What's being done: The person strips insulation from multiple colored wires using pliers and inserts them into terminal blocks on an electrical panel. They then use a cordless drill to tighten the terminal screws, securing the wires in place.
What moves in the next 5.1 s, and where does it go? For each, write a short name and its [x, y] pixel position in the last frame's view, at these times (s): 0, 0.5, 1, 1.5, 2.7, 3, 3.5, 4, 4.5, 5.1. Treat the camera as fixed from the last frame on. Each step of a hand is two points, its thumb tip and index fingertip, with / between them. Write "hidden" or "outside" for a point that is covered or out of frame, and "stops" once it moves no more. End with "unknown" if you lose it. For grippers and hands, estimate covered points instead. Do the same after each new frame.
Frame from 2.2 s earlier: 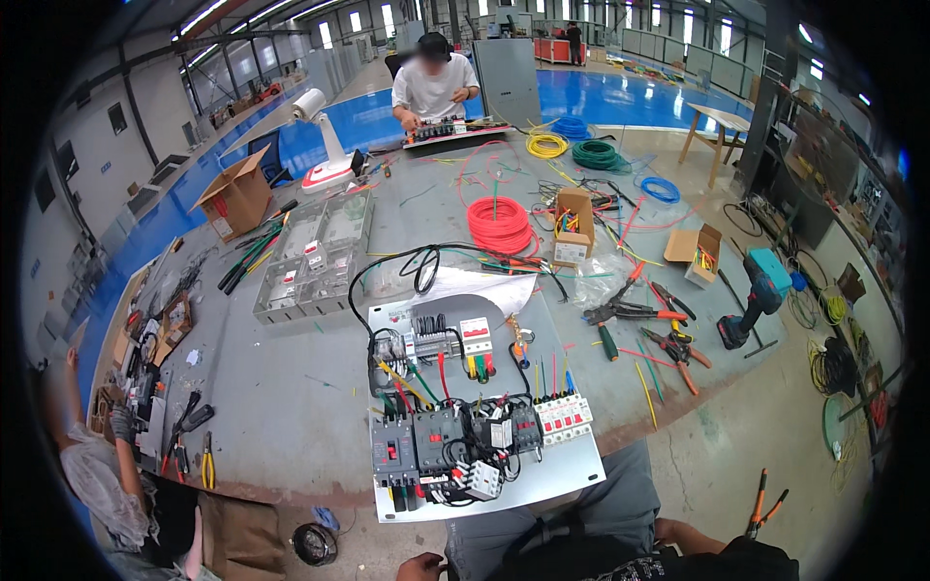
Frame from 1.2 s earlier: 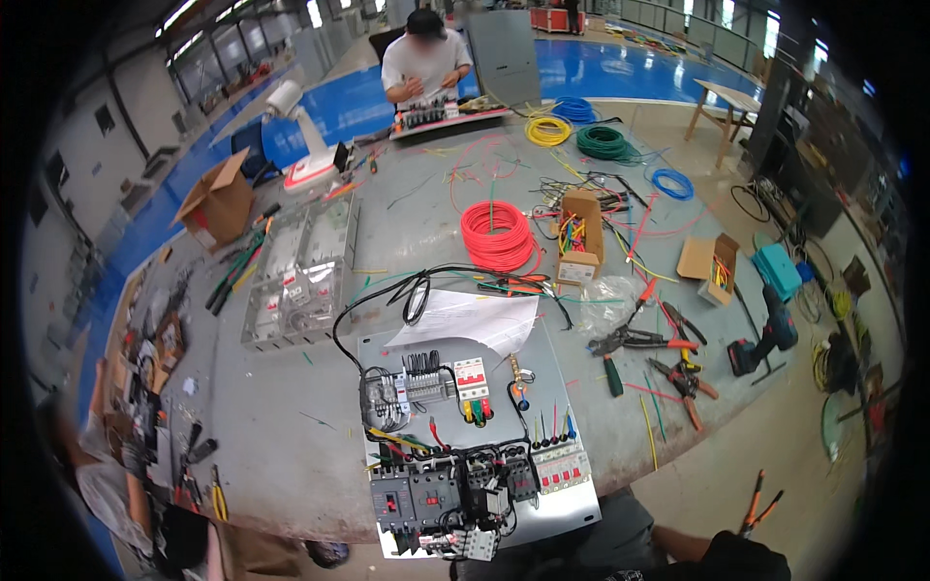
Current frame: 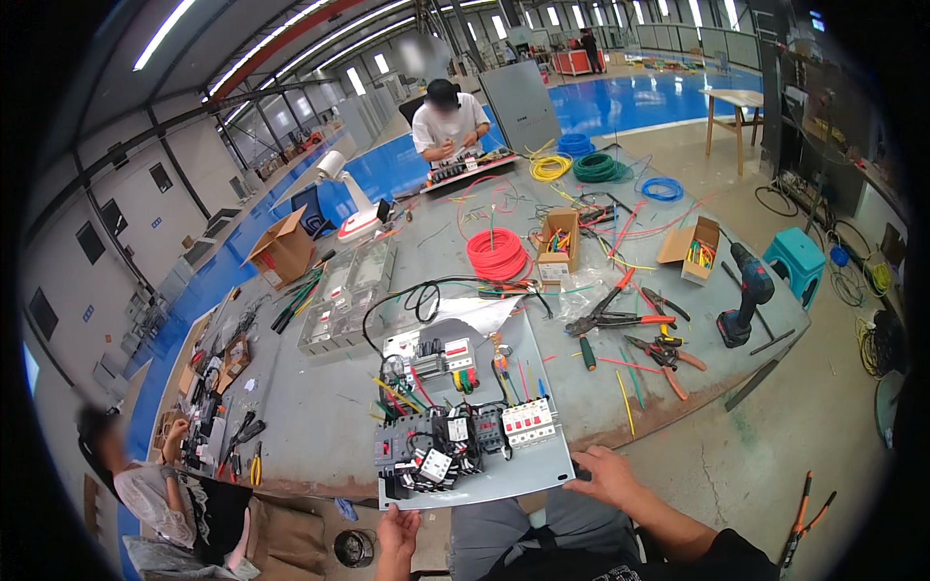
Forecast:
left hand: [389, 504]/[398, 505] [381, 515]/[391, 517] [394, 531]/[402, 535] [389, 431]/[391, 428] [539, 391]/[536, 374] [536, 394]/[538, 375] [537, 393]/[532, 378] [530, 366]/[522, 366] [534, 363]/[524, 366] [528, 372]/[523, 371]
right hand: [567, 488]/[574, 457] [568, 486]/[570, 461] [580, 434]/[579, 430] [582, 373]/[580, 372] [545, 386]/[545, 382] [541, 387]/[539, 381] stops

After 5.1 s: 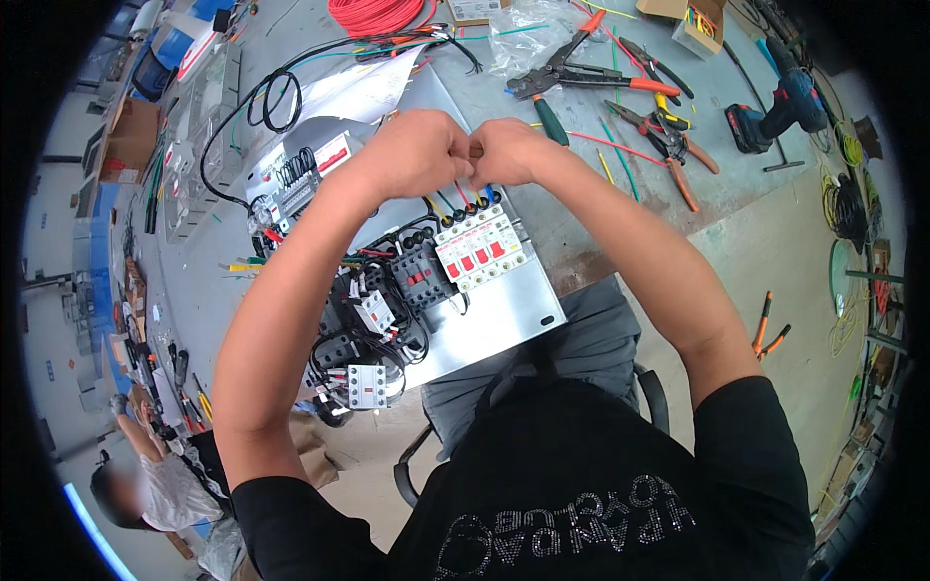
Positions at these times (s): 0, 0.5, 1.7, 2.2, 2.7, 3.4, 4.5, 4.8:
left hand: [458, 168]/[450, 166] [460, 179]/[454, 180] [469, 204]/[465, 185] [470, 203]/[451, 179] [473, 202]/[452, 172] [474, 201]/[458, 177] [485, 289]/[451, 236] [489, 280]/[464, 225]

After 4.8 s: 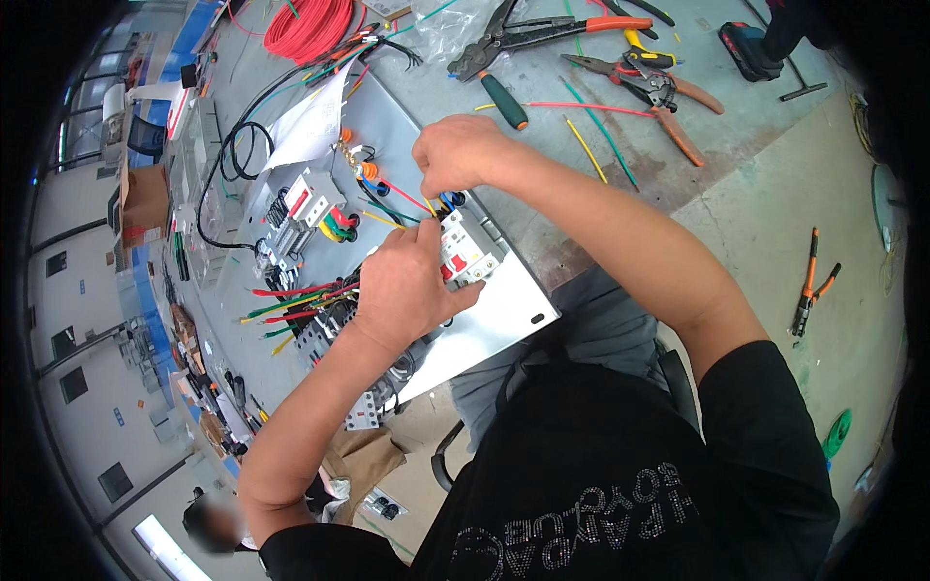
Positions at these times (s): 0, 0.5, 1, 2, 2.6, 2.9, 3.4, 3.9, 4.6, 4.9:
short red wire: [407, 198] [407, 198] [407, 198] [407, 198] [411, 201] [410, 196] [414, 203] [417, 207] stops
left hand: [471, 284]/[434, 234] [451, 308]/[413, 247] [454, 314]/[412, 253] [398, 229]/[356, 193] [424, 190]/[406, 160] [427, 189]/[421, 166] [432, 189]/[429, 173] [423, 185]/[420, 154] [433, 208]/[436, 204] [436, 205]/[437, 202]
right hand: [437, 192]/[439, 174] [442, 187]/[449, 169] [444, 189]/[452, 170] [449, 184]/[451, 164] [447, 204]/[448, 172] [443, 207]/[453, 176] [445, 206]/[456, 179] [446, 204]/[451, 175] [478, 218]/[484, 198] [481, 246]/[483, 206]

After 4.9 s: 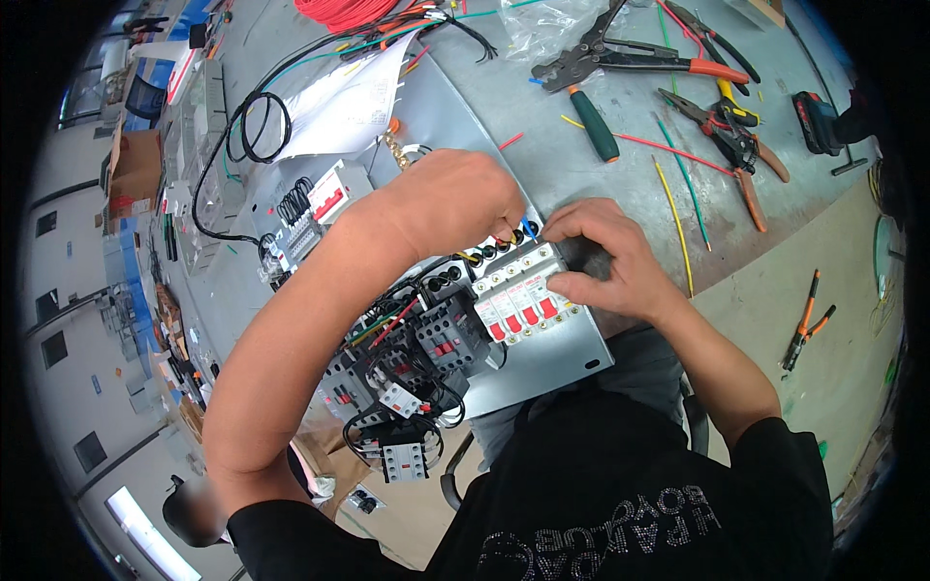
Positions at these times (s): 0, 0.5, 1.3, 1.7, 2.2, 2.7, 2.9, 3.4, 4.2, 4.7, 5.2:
short red wire: [498, 240] [492, 233] [481, 221] [479, 201] [493, 225] [497, 226] [503, 228] hidden hidden [498, 238] [498, 238]
short green wire: [459, 250] [459, 250] [459, 250] [459, 250] [459, 250] hidden hidden hidden [460, 217] [481, 242] [478, 240]
left hand: [501, 230]/[500, 226] [495, 223]/[496, 223] [463, 193]/[452, 184] [469, 179]/[456, 179] [476, 234]/[466, 228] [489, 239]/[496, 232] [491, 238]/[492, 230] [500, 235]/[496, 229] [447, 186]/[438, 190] [451, 224]/[452, 212] [471, 231]/[474, 228]
right hand: [554, 288]/[560, 243] [555, 284]/[561, 240] [500, 225]/[491, 193] [500, 215]/[511, 198] [498, 206]/[495, 182] [496, 206]/[487, 177] [496, 200]/[493, 178] [508, 192]/[498, 178] [488, 222]/[493, 203] [491, 217]/[483, 190] [486, 215]/[477, 184]

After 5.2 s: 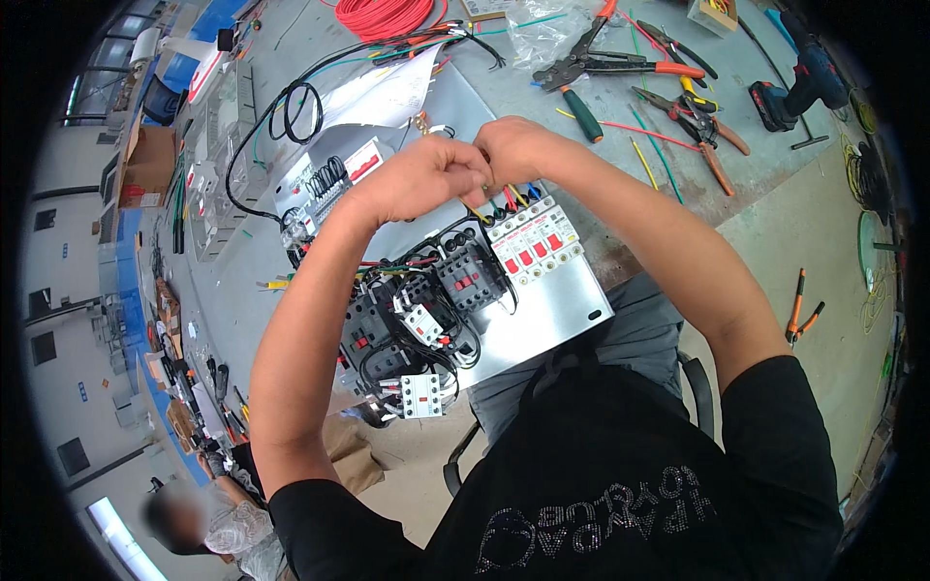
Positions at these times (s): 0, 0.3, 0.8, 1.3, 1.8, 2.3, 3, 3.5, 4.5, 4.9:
short yellow wire: [477, 214] [477, 214] [477, 214] hidden hidden hidden [474, 212] [461, 187] [482, 208] [479, 201]
left hand: [486, 190]/[488, 191] [477, 187]/[472, 191] [497, 194]/[482, 207] [504, 213]/[472, 202] [496, 210]/[487, 204] [492, 210]/[481, 208] [466, 196]/[452, 187] [441, 167]/[437, 176] [492, 221]/[465, 233] [495, 216]/[479, 229]
right hand: [494, 193]/[486, 169] [495, 194]/[487, 172] [497, 187]/[492, 170] [499, 193]/[491, 171] [499, 183]/[487, 168] [498, 180]/[489, 167] [498, 190]/[491, 169] [488, 206]/[490, 188] [490, 202]/[489, 184] [490, 194]/[481, 183]

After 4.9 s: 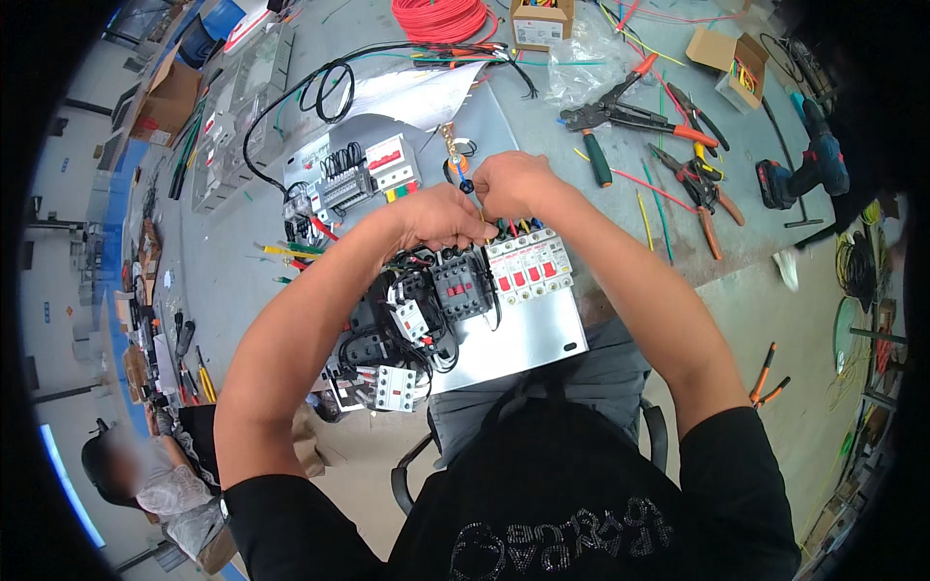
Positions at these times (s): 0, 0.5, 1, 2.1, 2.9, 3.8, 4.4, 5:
electrical panel with breakers: [439, 248] [439, 248] [439, 248] [439, 248] [417, 249] [436, 251] stops
blue cordless drill: [812, 170] [812, 170] [812, 170] [812, 170] [812, 170] [814, 171] [850, 205] [674, 219]
left hand: [497, 235]/[479, 244] [499, 228]/[485, 237] [506, 232]/[493, 239] [491, 404]/[497, 394] [437, 365]/[463, 360] [499, 307]/[480, 255] [514, 196]/[508, 188] [529, 200]/[524, 201]
right hand: [495, 214]/[488, 201] [497, 210]/[490, 200] [502, 219]/[500, 204] [557, 274]/[562, 238] [549, 351]/[553, 306] [792, 170]/[805, 159] [841, 193]/[834, 154] [651, 231]/[652, 215]

